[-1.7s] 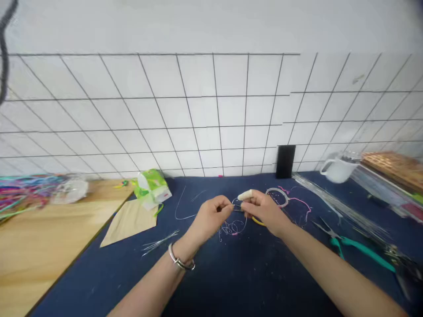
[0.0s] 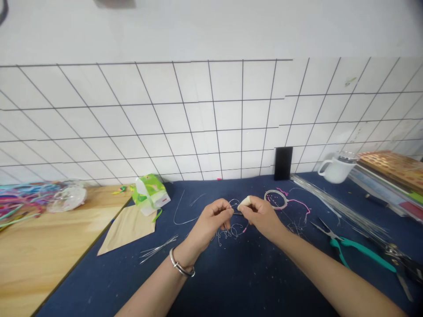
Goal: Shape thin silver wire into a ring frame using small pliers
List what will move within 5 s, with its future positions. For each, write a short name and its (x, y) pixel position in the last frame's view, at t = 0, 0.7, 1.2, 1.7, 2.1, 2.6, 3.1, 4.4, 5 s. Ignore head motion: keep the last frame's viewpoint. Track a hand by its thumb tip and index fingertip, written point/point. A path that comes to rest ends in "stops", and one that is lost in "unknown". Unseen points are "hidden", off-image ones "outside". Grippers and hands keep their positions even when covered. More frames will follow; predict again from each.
silver wire ring with pink beads: (237, 217) (235, 227) (236, 227) (237, 226) (238, 225) (238, 232) (236, 232) (240, 231) (242, 230)
left hand: (233, 209)/(232, 215) (227, 204)/(229, 211) (227, 204)/(230, 209) (226, 203)/(229, 208) (227, 204)/(230, 207) (227, 207)/(232, 209) (227, 208)/(232, 208) (230, 210)/(232, 214) (236, 219)/(234, 218)
right hand: (243, 208)/(244, 213) (238, 213)/(236, 216) (237, 214)/(234, 218) (236, 215)/(234, 220) (238, 215)/(233, 214) (237, 216)/(234, 214) (237, 215)/(236, 214) (238, 218)/(240, 224) (238, 218)/(238, 220)

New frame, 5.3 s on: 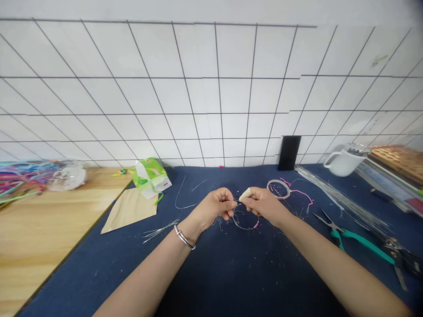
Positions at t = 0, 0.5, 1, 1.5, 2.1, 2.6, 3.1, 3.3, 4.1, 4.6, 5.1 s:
left hand: (238, 204)/(233, 202) (235, 195)/(241, 198) (234, 194)/(240, 191) (236, 197)/(240, 194) (241, 203)/(243, 206) (243, 205)/(244, 212) (237, 204)/(241, 211) (235, 202)/(238, 210) (234, 198)/(237, 198) (232, 193)/(233, 197) (237, 197)/(232, 200)
right hand: (243, 199)/(242, 203) (246, 197)/(244, 200) (245, 197)/(243, 197) (244, 199)/(242, 197) (246, 200)/(243, 196) (245, 201)/(243, 197) (244, 202)/(240, 198) (244, 202)/(240, 198) (247, 194)/(243, 192) (245, 198)/(244, 201) (246, 197)/(245, 200)

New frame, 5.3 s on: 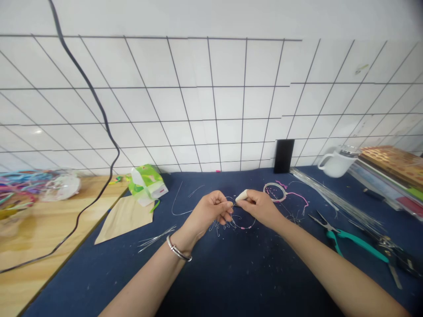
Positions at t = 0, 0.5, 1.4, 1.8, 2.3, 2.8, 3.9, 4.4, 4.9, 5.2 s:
silver wire ring with pink beads: (243, 215) (242, 216) (234, 214) (228, 211) (234, 222) (245, 224) (245, 221) (235, 216) (235, 221) (235, 221)
small yellow-handled pliers: (253, 213) (253, 213) (253, 213) (248, 207) (255, 197) (253, 201) (254, 199) (256, 199) (251, 205) (252, 205)
left hand: (233, 202)/(228, 205) (234, 201)/(234, 210) (230, 202)/(228, 204) (224, 200)/(224, 203) (231, 210)/(231, 213) (240, 216)/(240, 218) (239, 213)/(240, 214) (232, 204)/(234, 206) (232, 210)/(235, 211) (234, 209)/(235, 213)
right hand: (241, 202)/(240, 204) (241, 202)/(240, 205) (244, 197)/(242, 199) (250, 213)/(246, 207) (246, 203)/(246, 202) (244, 208)/(245, 209) (246, 205)/(247, 207) (257, 201)/(257, 200) stops

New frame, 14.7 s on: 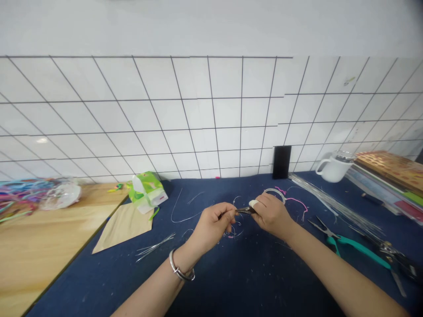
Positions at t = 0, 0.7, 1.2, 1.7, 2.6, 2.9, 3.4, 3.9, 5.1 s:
silver wire ring with pink beads: (232, 222) (233, 221) (232, 217) (232, 215) (233, 219) (233, 220) (234, 214) (233, 215) (232, 233)
left hand: (235, 211)/(236, 219) (235, 209)/(238, 214) (232, 206)/(234, 204) (231, 206)/(231, 206) (234, 209)/(232, 210) (235, 209)/(232, 210) (235, 207)/(233, 207) (234, 207)/(239, 209) (238, 215)/(238, 224)

